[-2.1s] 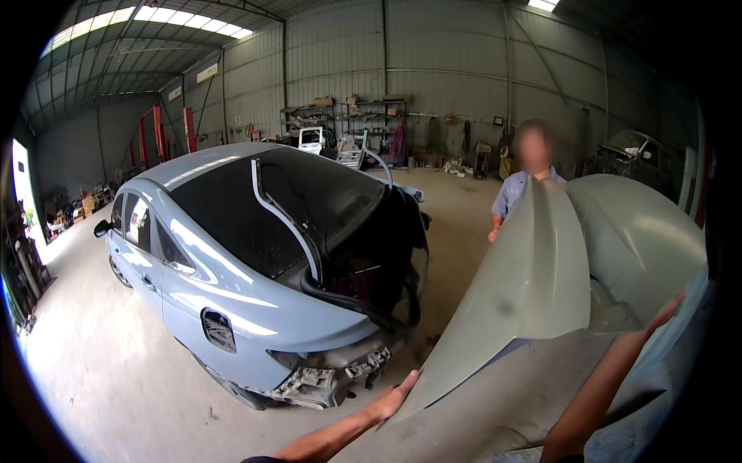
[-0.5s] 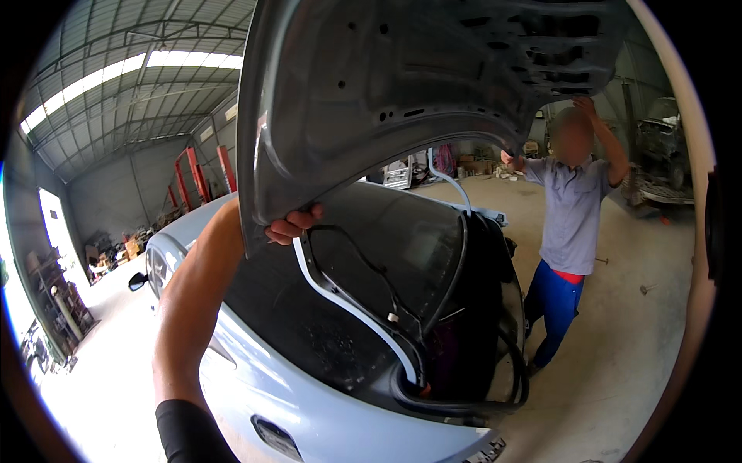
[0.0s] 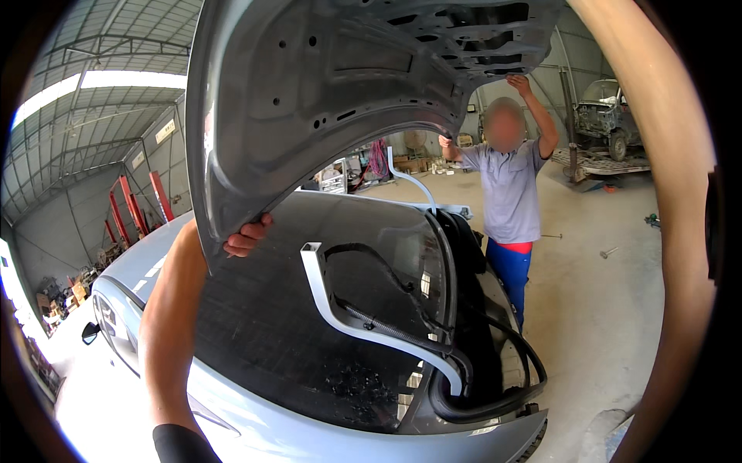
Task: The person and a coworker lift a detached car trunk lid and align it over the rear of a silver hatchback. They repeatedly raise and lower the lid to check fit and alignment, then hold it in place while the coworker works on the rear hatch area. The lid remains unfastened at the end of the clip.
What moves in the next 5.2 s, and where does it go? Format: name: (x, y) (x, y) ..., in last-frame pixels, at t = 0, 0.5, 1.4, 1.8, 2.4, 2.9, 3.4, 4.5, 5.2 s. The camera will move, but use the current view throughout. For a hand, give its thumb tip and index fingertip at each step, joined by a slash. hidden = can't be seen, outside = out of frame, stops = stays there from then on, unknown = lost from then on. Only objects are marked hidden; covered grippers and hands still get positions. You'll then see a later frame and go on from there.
grey car trunk lid: (365, 72) (350, 92) (380, 81) (374, 89) (389, 90) (398, 89) (401, 91) (386, 80) (333, 94)

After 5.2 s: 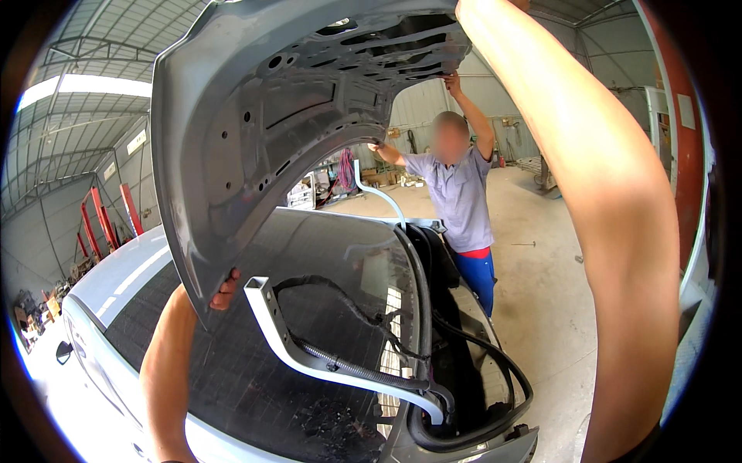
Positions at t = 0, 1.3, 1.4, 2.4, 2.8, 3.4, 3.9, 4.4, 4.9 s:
grey car trunk lid: (301, 104) (278, 167) (279, 168) (296, 187) (307, 189) (291, 197) (333, 165) (298, 198) (295, 196)
right hand: outside (453, 10)/(455, 9) (457, 14)/(459, 11) (471, 32)/(471, 28) (464, 28)/(454, 21) (466, 19)/(451, 21) outside/(437, 8) (448, 8)/(440, 15) (469, 14)/(458, 14)

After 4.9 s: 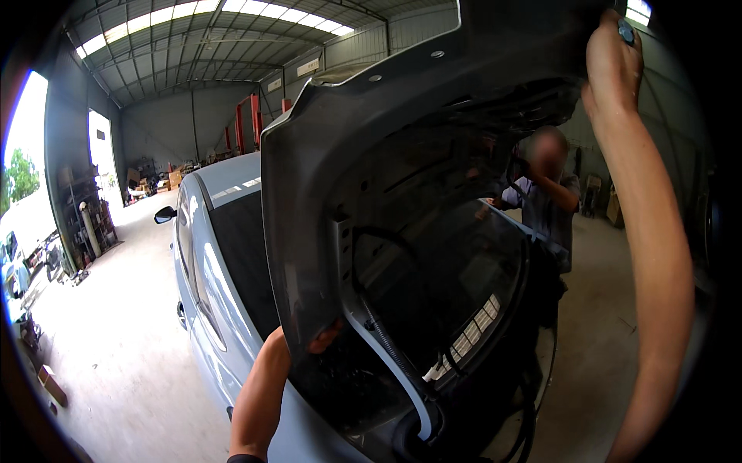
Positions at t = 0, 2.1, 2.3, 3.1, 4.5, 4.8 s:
grey car trunk lid: (406, 153) (409, 185) (398, 179) (392, 175) (423, 158) (421, 157)
pair of silver bolts: (626, 32) hidden hidden (652, 65) (645, 59) (644, 56)
left hand: (321, 304)/(337, 325) (335, 323)/(343, 334) (335, 323)/(345, 332) (324, 320)/(333, 337) stops

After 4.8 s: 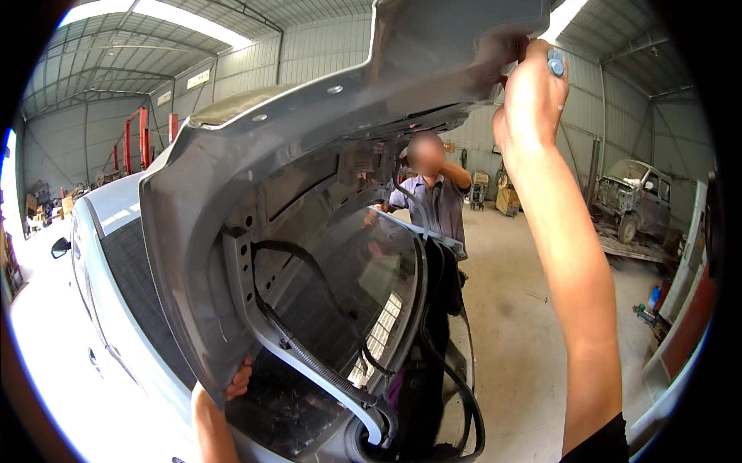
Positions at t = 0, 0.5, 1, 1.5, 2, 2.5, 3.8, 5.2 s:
grey car trunk lid: (315, 162) (313, 162) (314, 158) (316, 155) (317, 156) (315, 160) (306, 162) (287, 177)
pair of silver bolts: (555, 63) (556, 73) (551, 65) (550, 68) (545, 67) (545, 70) (528, 68) (553, 70)
left hand: (232, 347)/(244, 365) (229, 347)/(244, 364) (231, 348)/(246, 366) (233, 349)/(246, 366) (235, 349)/(248, 365) (232, 346)/(247, 363) (229, 348)/(244, 365) (245, 357)/(256, 361)

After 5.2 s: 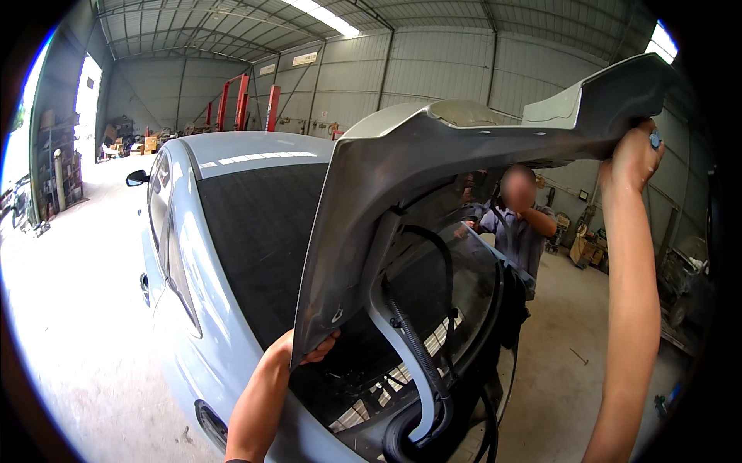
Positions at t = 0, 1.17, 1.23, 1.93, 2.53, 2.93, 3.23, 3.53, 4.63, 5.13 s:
grey car trunk lid: (441, 176) (447, 180) (444, 177) (478, 171) (479, 171) (481, 168) (480, 169) (480, 167) (496, 154) (493, 155)
pair of silver bolts: (655, 140) (650, 136) (650, 133) (638, 131) (637, 130) (635, 128) (636, 127) (636, 128) (622, 120) (624, 120)
right hand: (646, 115)/(636, 112) (650, 117)/(640, 114) (646, 115)/(637, 111) (642, 116)/(636, 117) (641, 115)/(635, 115) (638, 112)/(631, 115) (639, 113)/(630, 114) (638, 114)/(634, 114) (630, 108)/(624, 108) (631, 110)/(628, 110)

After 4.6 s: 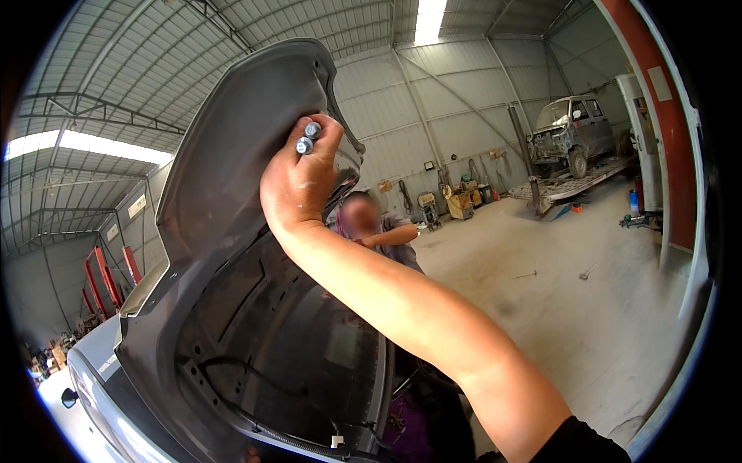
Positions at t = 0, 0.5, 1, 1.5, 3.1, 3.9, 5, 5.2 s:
grey car trunk lid: (226, 266) (223, 269) (219, 294) (208, 310) (247, 293) (232, 303) (208, 307) (208, 306)
pair of silver bolts: (308, 138) (309, 136) (332, 125) (350, 113) hidden hidden (334, 119) (337, 118)
left hand: (235, 440)/(252, 450) (234, 445)/(251, 454) (243, 444)/(258, 454) (239, 446)/(261, 454) (250, 448)/(265, 450) (243, 445)/(260, 448) stops
right hand: (305, 120)/(309, 122) (306, 121)/(310, 121) (321, 111)/(328, 114) (327, 105)/(339, 104) unknown

